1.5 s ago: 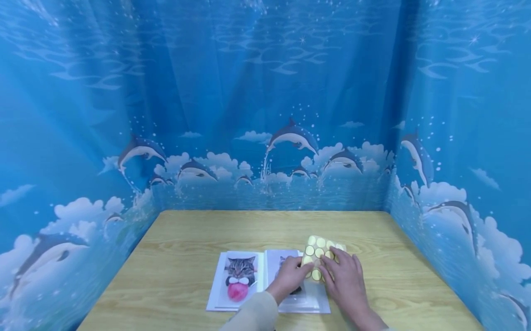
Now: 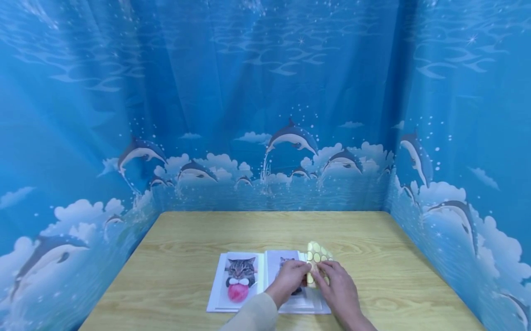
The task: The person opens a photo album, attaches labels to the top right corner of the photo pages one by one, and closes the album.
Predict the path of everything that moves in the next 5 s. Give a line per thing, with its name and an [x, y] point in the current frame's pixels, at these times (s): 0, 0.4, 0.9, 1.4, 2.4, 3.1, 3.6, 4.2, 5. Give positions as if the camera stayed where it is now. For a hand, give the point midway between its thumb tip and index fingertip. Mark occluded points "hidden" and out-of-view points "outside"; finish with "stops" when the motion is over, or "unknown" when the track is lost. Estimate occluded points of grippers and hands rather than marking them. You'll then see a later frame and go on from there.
sheet of round yellow labels: [316, 259] [314, 263] [313, 264] [313, 265] [319, 268] [327, 273] [339, 287] stops
round yellow label: hidden hidden [314, 268] [315, 269] [323, 268] [334, 258] [334, 259] [324, 261] [300, 260]
left hand: [313, 268] [314, 269] [314, 273] [313, 274] [314, 271] [316, 273] [320, 276] [303, 268] [262, 276]
right hand: [315, 270] [314, 271] [316, 271] [317, 271] [324, 269] [336, 259] [337, 258] [325, 261] [302, 260]

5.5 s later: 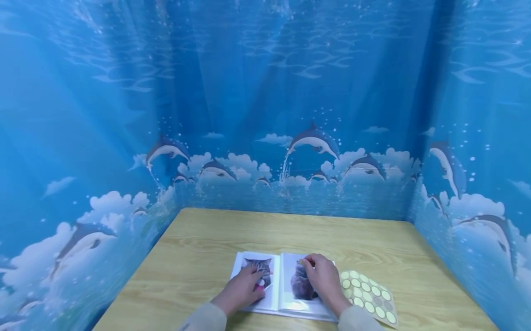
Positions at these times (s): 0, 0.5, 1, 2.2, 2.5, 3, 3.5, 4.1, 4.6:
round yellow label: [300, 262] [286, 259] [276, 252] [271, 258] [271, 259] hidden hidden hidden hidden
right hand: [302, 262] [288, 259] [277, 252] [271, 259] [271, 262] [267, 270] stops

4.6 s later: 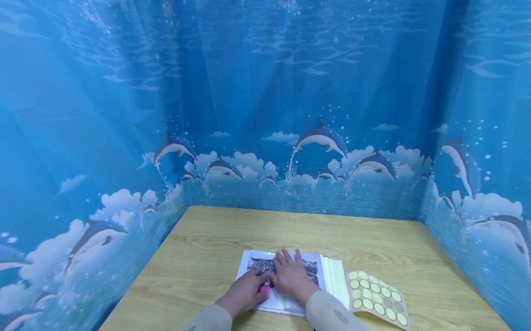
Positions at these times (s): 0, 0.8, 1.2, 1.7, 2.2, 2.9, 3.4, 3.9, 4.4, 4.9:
left hand: [267, 287] [266, 288] [266, 289] [265, 289] [268, 283] [278, 278] [307, 275] [352, 291] [361, 308] [358, 305]
right hand: [270, 267] [277, 267] [283, 269] [296, 269] [323, 266] [370, 272] [403, 288] [408, 300] [406, 297] [404, 296]

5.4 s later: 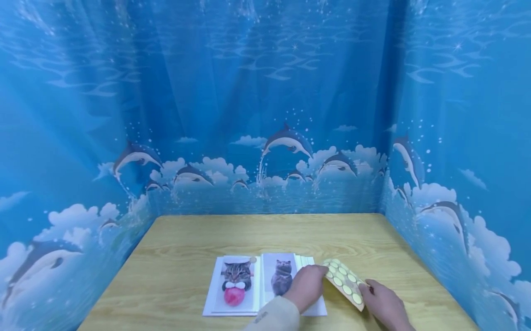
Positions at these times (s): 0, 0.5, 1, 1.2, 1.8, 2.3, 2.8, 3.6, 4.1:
sheet of round yellow labels: [345, 282] [337, 273] [333, 266] [332, 264] [327, 259] [324, 259] [322, 256] [320, 256] [317, 257]
left hand: [323, 277] [317, 262] [314, 260] [317, 262] [321, 264] [316, 264] [317, 266] stops
right hand: [362, 282] [351, 269] [350, 261] [350, 258] [338, 260] [328, 263] [322, 266] [318, 268] [316, 269]

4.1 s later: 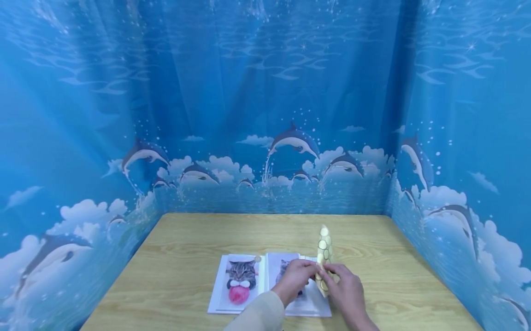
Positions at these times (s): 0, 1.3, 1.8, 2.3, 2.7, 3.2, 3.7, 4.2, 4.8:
left hand: [321, 269] [321, 271] [321, 272] [320, 271] [319, 271] [313, 263] stops
right hand: [322, 269] [322, 272] [324, 271] [322, 270] [326, 269] [334, 260] [336, 259] [330, 263] [329, 265]

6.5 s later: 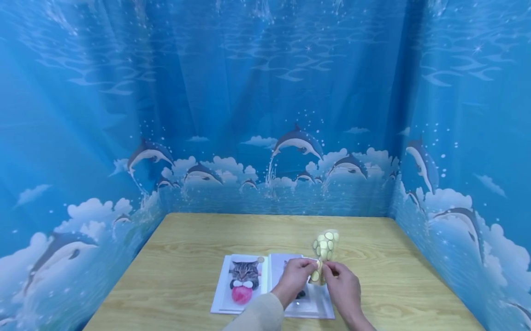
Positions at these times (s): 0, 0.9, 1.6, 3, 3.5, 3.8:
sheet of round yellow labels: [324, 254] [334, 269] [354, 285] stops
round yellow label: [322, 264] [347, 258] [340, 262] [308, 258] [302, 256] [300, 256]
left hand: [319, 266] [321, 276] [324, 278] [288, 291] stops
right hand: [324, 265] [349, 259] [342, 260] [312, 259] [303, 256] [300, 255]

